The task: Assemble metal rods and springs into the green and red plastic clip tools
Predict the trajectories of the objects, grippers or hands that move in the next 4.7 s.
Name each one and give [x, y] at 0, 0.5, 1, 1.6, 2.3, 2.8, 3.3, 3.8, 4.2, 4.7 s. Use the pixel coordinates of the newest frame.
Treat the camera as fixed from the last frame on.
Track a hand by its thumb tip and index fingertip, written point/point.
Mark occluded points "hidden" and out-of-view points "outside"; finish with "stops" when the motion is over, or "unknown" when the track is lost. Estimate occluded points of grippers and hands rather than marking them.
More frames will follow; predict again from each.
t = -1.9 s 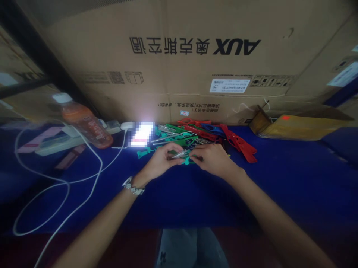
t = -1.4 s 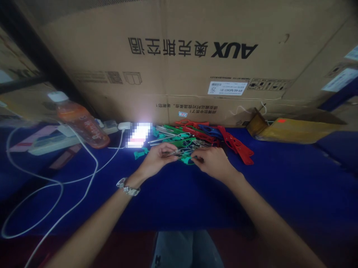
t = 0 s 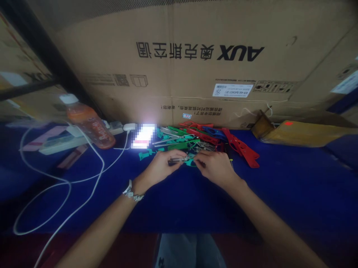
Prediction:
metal rod with white wires: [178, 159] [177, 156] [179, 159] [174, 152] [179, 156] hidden hidden hidden hidden [175, 154]
green plastic handle shell: hidden hidden hidden hidden hidden [188, 159] [188, 159] [188, 159] [192, 159] [180, 173]
left hand: [182, 163]/[187, 157] [183, 160]/[184, 153] [186, 164]/[187, 155] [183, 158]/[179, 150] [186, 155]/[184, 153] [182, 151]/[182, 151] [179, 148]/[178, 147] [179, 148]/[180, 147] [183, 159]/[186, 156] [181, 157]/[180, 158]
right hand: [197, 160]/[197, 164] [200, 160]/[198, 161] [200, 161]/[200, 165] [197, 157]/[194, 158] [190, 159]/[187, 160] [193, 156]/[190, 156] [199, 160]/[195, 153] [204, 151]/[204, 150] [203, 147]/[204, 151] [192, 144]/[199, 152]

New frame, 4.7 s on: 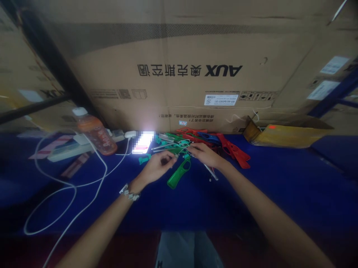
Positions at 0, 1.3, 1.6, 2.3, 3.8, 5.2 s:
metal rod with white wires: [172, 157] [178, 130] [185, 124] [167, 130] [162, 151] [165, 154]
green plastic handle shell: [180, 173] [180, 173] [180, 173] [180, 173] [191, 169] [193, 167]
left hand: [178, 159]/[177, 161] [172, 128]/[172, 129] [174, 129]/[174, 132] [180, 137]/[178, 140] [176, 152]/[172, 152] [178, 155]/[175, 156]
right hand: [187, 147]/[194, 154] [183, 160]/[180, 159] [176, 163]/[173, 157] [184, 161]/[186, 163] [196, 166]/[192, 163] [201, 171]/[193, 162]

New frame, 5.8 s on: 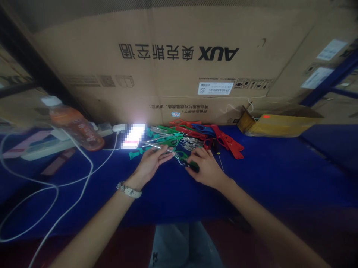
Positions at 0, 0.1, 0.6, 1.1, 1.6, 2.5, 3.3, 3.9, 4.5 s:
metal rod with white wires: [158, 147] [158, 145] [157, 141] [152, 142] [152, 141] [149, 140] [158, 140] [155, 140] [156, 143]
green plastic handle shell: [189, 162] [189, 160] [186, 157] [186, 157] [184, 158] [186, 168] [186, 168] [179, 164] [179, 163]
left hand: [169, 146]/[168, 148] [169, 144]/[168, 146] [170, 140]/[167, 142] [165, 141]/[163, 142] [167, 144]/[163, 145] [161, 138]/[158, 141] [171, 142]/[167, 144] [168, 142]/[164, 144] [168, 145]/[165, 150]
right hand: [188, 168]/[189, 164] [190, 163]/[189, 162] [191, 158]/[187, 154] [188, 163]/[184, 160] [192, 163]/[186, 161] [186, 156]/[183, 151] [185, 165]/[188, 165] [185, 162]/[186, 163] [187, 164]/[186, 167]

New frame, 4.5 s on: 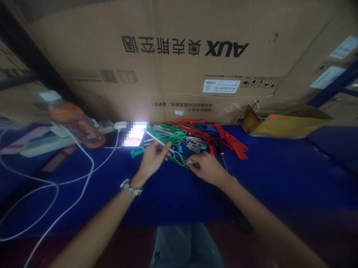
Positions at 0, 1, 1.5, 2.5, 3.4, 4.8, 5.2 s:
metal rod with white wires: [158, 141] [158, 140] [158, 138] [153, 136] [128, 127] [133, 129] [151, 128]
green plastic handle shell: [182, 163] [186, 165] [186, 165] [186, 165] [180, 154] [192, 154] [178, 168]
left hand: [171, 144]/[167, 149] [170, 139]/[167, 144] [169, 135]/[165, 141] [167, 136]/[165, 140] [141, 125]/[144, 133] [141, 123]/[145, 134] [158, 123]/[160, 136]
right hand: [189, 164]/[189, 167] [185, 159]/[188, 161] [183, 158]/[184, 158] [182, 158]/[184, 159] [187, 163]/[184, 154] [186, 150]/[179, 147] [185, 163]/[176, 164]

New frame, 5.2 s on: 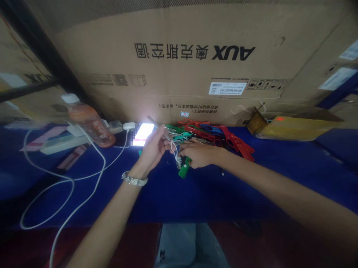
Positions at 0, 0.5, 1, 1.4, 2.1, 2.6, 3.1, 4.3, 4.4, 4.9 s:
metal rod with white wires: [160, 128] [159, 123] [166, 125] [162, 131] [164, 131] [158, 131] [150, 129] [139, 126] [139, 125] [135, 126]
green plastic handle shell: [184, 167] [185, 164] [193, 164] [188, 170] [172, 170] stops
left hand: [167, 124]/[168, 136] [167, 116]/[168, 129] [172, 117]/[173, 131] [168, 124]/[168, 134] [167, 122]/[169, 133] [159, 121]/[162, 132] [149, 119]/[155, 130] [134, 115]/[143, 127] stops
right hand: [191, 162]/[182, 164] [176, 171]/[190, 164] [198, 173]/[199, 168] [198, 171]/[196, 160] [170, 219]/[178, 202] [168, 175]/[171, 174] [171, 175]/[175, 176] [172, 161]/[172, 165] [174, 149]/[173, 154] [158, 191]/[160, 186]

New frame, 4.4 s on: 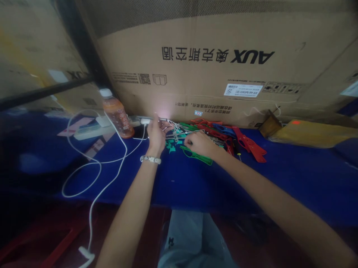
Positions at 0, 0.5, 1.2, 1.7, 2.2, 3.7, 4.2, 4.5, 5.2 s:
metal rod with white wires: [161, 119] [157, 119] [159, 120] [160, 120] [160, 120] [161, 120] [170, 122] [178, 125] [170, 140]
left hand: [157, 109]/[162, 120] [160, 109]/[164, 121] [161, 111]/[164, 121] [163, 111]/[165, 122] [163, 111]/[165, 121] [163, 109]/[166, 120] [172, 111]/[176, 123] [181, 114]/[183, 125] [182, 136]/[179, 144]
right hand: [187, 144]/[186, 148] [173, 179]/[175, 175] [185, 154]/[185, 156] [190, 160]/[191, 162] [185, 162]/[189, 161] [189, 147]/[190, 146] [193, 157]/[192, 149] [194, 149]/[195, 147] [204, 156]/[199, 152]

